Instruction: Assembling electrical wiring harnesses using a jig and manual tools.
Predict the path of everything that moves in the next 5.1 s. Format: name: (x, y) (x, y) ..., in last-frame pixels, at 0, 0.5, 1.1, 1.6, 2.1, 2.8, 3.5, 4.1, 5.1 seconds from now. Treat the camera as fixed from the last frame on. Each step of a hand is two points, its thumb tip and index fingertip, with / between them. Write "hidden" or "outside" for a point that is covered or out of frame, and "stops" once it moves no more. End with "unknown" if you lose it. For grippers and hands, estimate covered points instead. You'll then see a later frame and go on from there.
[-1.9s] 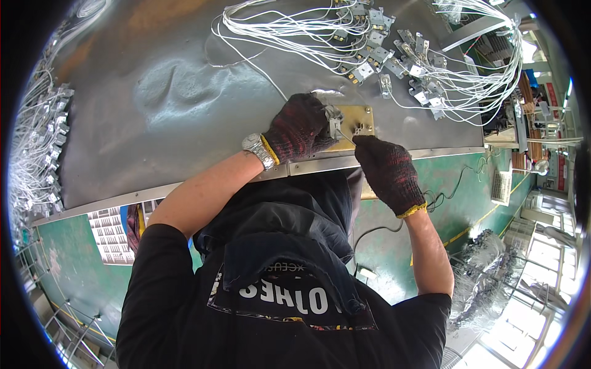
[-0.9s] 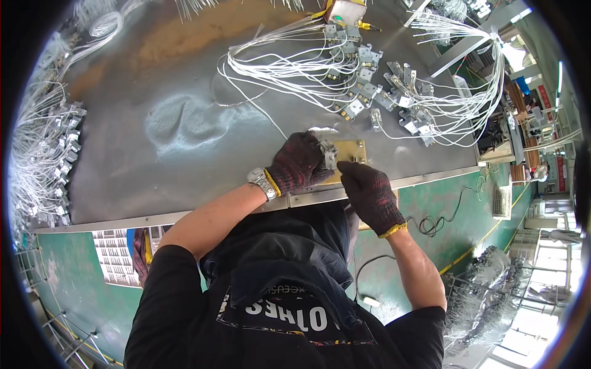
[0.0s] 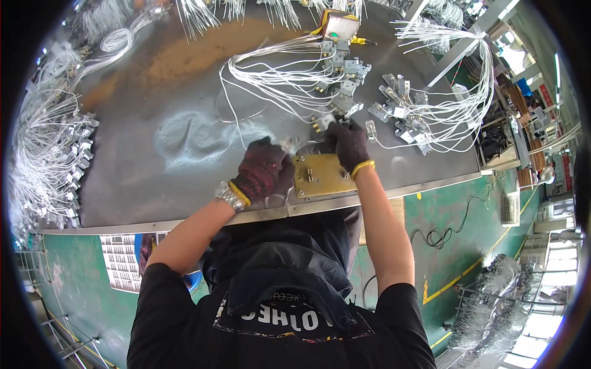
thin metal hand tool: (339, 161) (344, 155) (338, 166) (313, 172) (335, 181) (333, 175) hidden hidden hidden
metal thermostat with white lead: (327, 123) (313, 161) (313, 165) (309, 163) (324, 167) (329, 166) (324, 169) (326, 164) hidden
left hand: (294, 172)/(287, 157) (302, 171)/(307, 150) (309, 182)/(317, 157) (309, 185)/(316, 170) (326, 183)/(324, 166) (321, 178)/(323, 162) (323, 182)/(325, 167) (325, 178)/(322, 165) (302, 186)/(282, 175)
right hand: (331, 126)/(331, 120) (320, 167)/(322, 163) (318, 178)/(323, 175) (313, 188)/(318, 170) (346, 197)/(342, 182) (344, 190)/(340, 176) (339, 191)/(336, 180) (337, 187)/(336, 175) (320, 148)/(323, 133)

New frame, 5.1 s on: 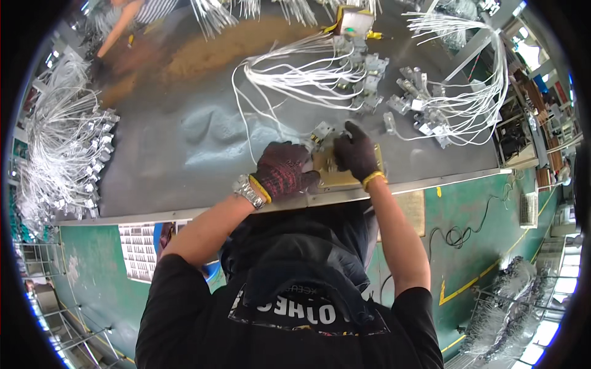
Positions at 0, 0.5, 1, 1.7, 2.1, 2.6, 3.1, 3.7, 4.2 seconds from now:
thin metal hand tool: hidden hidden (345, 154) (346, 156) (354, 165) (347, 173) (347, 170) (340, 175) (324, 167)
metal thermostat with white lead: (320, 134) (319, 150) (326, 163) (326, 162) (338, 159) (342, 163) (343, 163) (329, 165) (291, 162)
left hand: (318, 181)/(298, 171) (313, 174)/(300, 163) (319, 183)/(320, 157) (327, 176)/(325, 160) (335, 179)/(338, 158) (337, 178)/(339, 164) (337, 176)/(338, 163) (327, 181)/(330, 159) (282, 185)/(288, 162)
right hand: (335, 145)/(338, 130) (329, 152)/(328, 149) (335, 174)/(335, 167) (334, 175)/(337, 168) (347, 181)/(347, 169) (360, 186)/(355, 172) (358, 181)/(354, 171) (348, 188)/(347, 172) (331, 183)/(334, 173)

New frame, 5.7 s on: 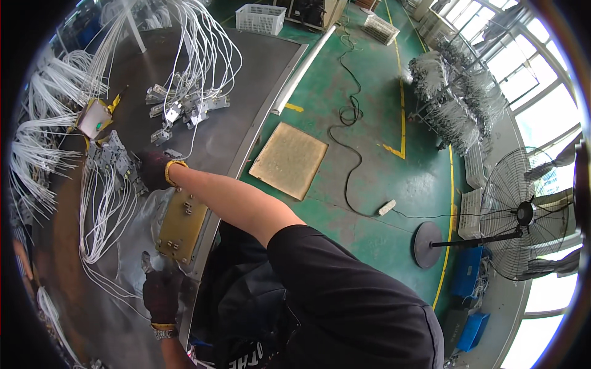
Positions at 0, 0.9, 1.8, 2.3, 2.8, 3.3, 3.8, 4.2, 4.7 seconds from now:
thin metal hand tool: hidden hidden (169, 215) (170, 214) (186, 216) (180, 230) (179, 233) (177, 231) (180, 212)
metal thermostat with white lead: hidden (146, 208) (172, 234) (173, 230) (179, 221) stops
left hand: (179, 279)/(165, 279) (169, 266)/(156, 267) (186, 246)/(167, 235) (189, 243)/(169, 232) (192, 234)/(175, 221) (191, 231)/(175, 219) (185, 231)/(176, 223) (188, 230)/(179, 223) (191, 233)/(175, 223)
right hand: (142, 177)/(134, 163) (154, 221)/(151, 214) (177, 237)/(179, 231) (181, 235)/(180, 230) (196, 221)/(186, 214) (194, 228)/(184, 224) (193, 230)/(183, 227) (189, 227)/(179, 224) (186, 216)/(175, 206)

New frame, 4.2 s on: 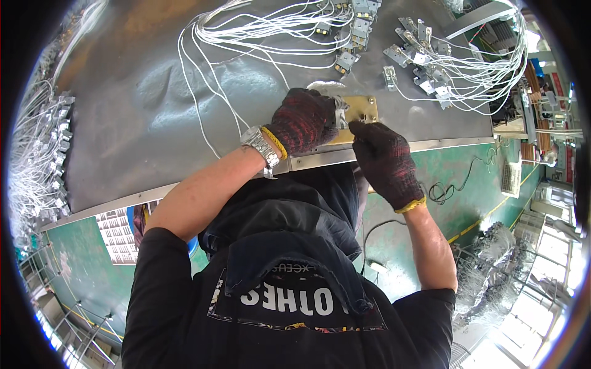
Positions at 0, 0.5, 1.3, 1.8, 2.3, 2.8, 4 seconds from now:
thin metal hand tool: (346, 125) (366, 119) (363, 105) (360, 96) (355, 102) (346, 120) (342, 118)
metal thermostat with white lead: hidden (347, 60) (324, 68) (324, 102) (325, 112) (335, 112) (337, 110)
left hand: (334, 128)/(334, 113) (334, 133)/(333, 110) (291, 153)/(274, 137) (308, 139)/(300, 116) (315, 142)/(314, 111) (324, 124)/(323, 109) (332, 128)/(331, 107)
right hand: (362, 139)/(357, 124) (368, 128)/(368, 111) (327, 75)/(332, 67) (336, 115)/(337, 110) (339, 122)/(342, 116) (341, 136)/(341, 122) (355, 135)/(353, 120)

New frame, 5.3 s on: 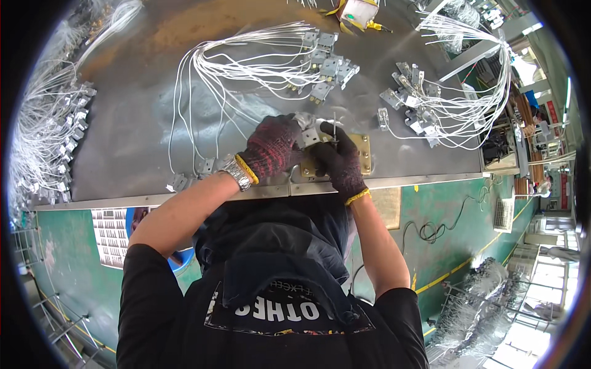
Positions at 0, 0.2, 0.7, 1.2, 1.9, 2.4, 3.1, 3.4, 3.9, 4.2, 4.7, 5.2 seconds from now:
thin metal hand tool: (334, 127) (349, 132) (342, 137) (355, 142) (335, 151) (346, 155) (341, 158) (345, 154) (306, 118) (291, 123) (314, 132) (339, 135)
metal thermostat with white lead: (309, 135) (316, 140) (317, 139) (332, 140) (329, 142) (333, 150) (336, 149) (335, 149) (283, 183) (287, 184) (293, 187) (299, 189)
metal thermostat with white lead: hidden hidden (293, 121) (293, 121) (293, 121) (293, 121) (293, 121) (293, 121) (293, 121) (293, 121) (300, 142) (320, 143)
left hand: (304, 158)/(299, 127) (306, 163)/(306, 135) (308, 168)/(308, 142) (317, 168)/(323, 143) (325, 163)/(333, 139) (327, 166)/(329, 147) (326, 163)/(330, 147) (327, 166)/(331, 146) (297, 203)/(275, 180) (278, 185)/(259, 172) (288, 177)/(276, 151) (313, 174)/(314, 140)
right hand: (317, 145)/(317, 131) (327, 149)/(329, 141) (323, 154)/(327, 146) (333, 157)/(336, 151) (329, 160)/(332, 152) (356, 179)/(354, 160) (352, 172)/(348, 159) (355, 170)/(354, 156) (310, 136)/(315, 120) (299, 139)/(303, 130) (306, 146)/(308, 137) (329, 156)/(330, 148)

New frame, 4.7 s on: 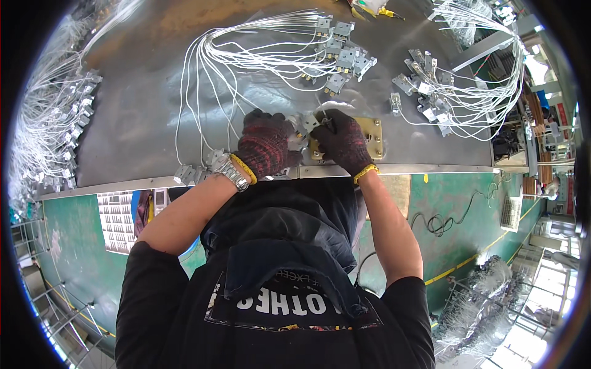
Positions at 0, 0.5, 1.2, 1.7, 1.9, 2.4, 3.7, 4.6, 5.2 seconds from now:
thin metal hand tool: (324, 115) (350, 119) (350, 135) (354, 145) (353, 139) (348, 140) (387, 66) (363, 121) (347, 136)
metal thermostat with white lead: (309, 123) (330, 123) (326, 122) (336, 124) (339, 124) (340, 126) hidden hidden hidden
metal thermostat with white lead: hidden hidden hidden hidden hidden hidden (380, 80) (342, 120) (336, 128)
left hand: (297, 160)/(285, 134) (323, 158)/(325, 124) (320, 153)/(326, 123) (332, 142)/(341, 120) (330, 143)/(339, 120) (334, 138)/(338, 126) (276, 173)/(274, 157) (320, 147)/(321, 125) (327, 148)/(328, 127)
right hand: (316, 129)/(318, 120) (339, 139)/(341, 131) (335, 153)/(334, 134) (356, 155)/(356, 135) (363, 156)/(360, 141) (359, 156)/(356, 143) (379, 82)/(380, 70) (348, 135)/(351, 130) (343, 146)/(346, 140)

